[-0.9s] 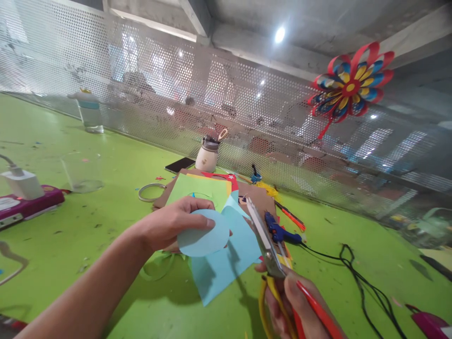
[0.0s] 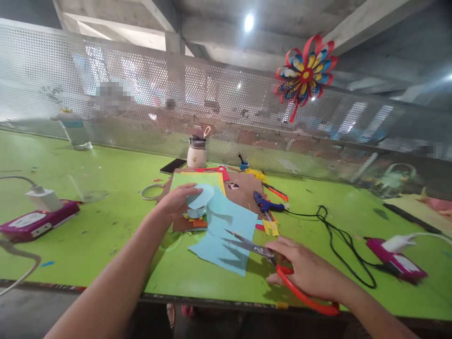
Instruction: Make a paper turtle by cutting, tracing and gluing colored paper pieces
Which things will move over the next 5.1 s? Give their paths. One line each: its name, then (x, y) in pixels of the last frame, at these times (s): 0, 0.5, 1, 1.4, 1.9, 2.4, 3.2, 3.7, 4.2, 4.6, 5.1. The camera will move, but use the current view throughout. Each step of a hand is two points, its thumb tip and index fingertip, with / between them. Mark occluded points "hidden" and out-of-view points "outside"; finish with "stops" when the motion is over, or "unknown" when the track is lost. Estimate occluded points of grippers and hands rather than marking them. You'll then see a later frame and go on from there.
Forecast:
scissors with red and yellow handles: (268, 254) (274, 276) (302, 252) (266, 219) (253, 225) (250, 221) (250, 221) (250, 221) (246, 222) (260, 214) (241, 182)
light blue paper circle: (201, 196) (202, 204) (204, 196) (197, 202) (223, 206) (236, 211) (224, 196) (211, 192) (208, 192) (209, 193) (220, 204)
light blue paper sheet: (227, 232) (232, 232) (237, 212) (235, 229) stops
left hand: (205, 191)/(205, 189) (211, 193)/(209, 191) (210, 189)/(208, 187) (204, 192)/(203, 193) (228, 200)/(229, 204) (239, 207)/(240, 206) (230, 198)/(237, 202) (218, 192)/(220, 193) (217, 193)/(217, 192) (215, 191)/(217, 193) (227, 205)/(231, 206)
right hand: (270, 278)/(265, 256) (286, 313)/(276, 280) (298, 267)/(292, 249) (262, 224)/(263, 216) (254, 231)/(256, 228) (243, 203)/(245, 210) (236, 201)/(235, 209) (258, 236)/(260, 222) (263, 246)/(259, 225) (262, 231)/(260, 221) (243, 202)/(244, 195)

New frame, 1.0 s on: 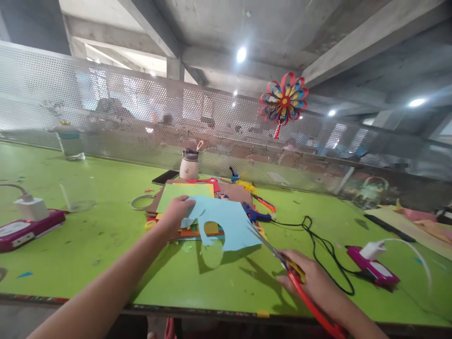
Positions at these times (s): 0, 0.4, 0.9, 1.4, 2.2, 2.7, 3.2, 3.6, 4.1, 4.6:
scissors with red and yellow handles: (284, 261) (253, 230) (240, 236) (236, 230) (236, 230) (236, 230) (233, 232) (244, 223) (225, 192) (234, 215)
light blue paper circle: (194, 207) (186, 213) (210, 216) (222, 220) (212, 206) (199, 203) (197, 202) (198, 203) (208, 214) (178, 185)
light blue paper sheet: (225, 223) (222, 240) stops
left hand: (200, 201)/(198, 198) (193, 203)/(193, 204) (215, 210)/(216, 214) (224, 216)/(226, 216) (217, 208)/(223, 212) (206, 202)/(209, 204) (205, 203)/(205, 203) (203, 201)/(205, 204) (213, 215)/(217, 216) (184, 186)/(185, 185)
right hand: (280, 276)/(276, 259) (248, 235)/(251, 227) (240, 241)/(242, 238) (229, 213)/(232, 220) (223, 211)/(222, 219) (245, 246)/(247, 234) (250, 257)/(247, 237) (248, 242)/(248, 233) (228, 212)/(230, 205) (233, 230)/(239, 223)

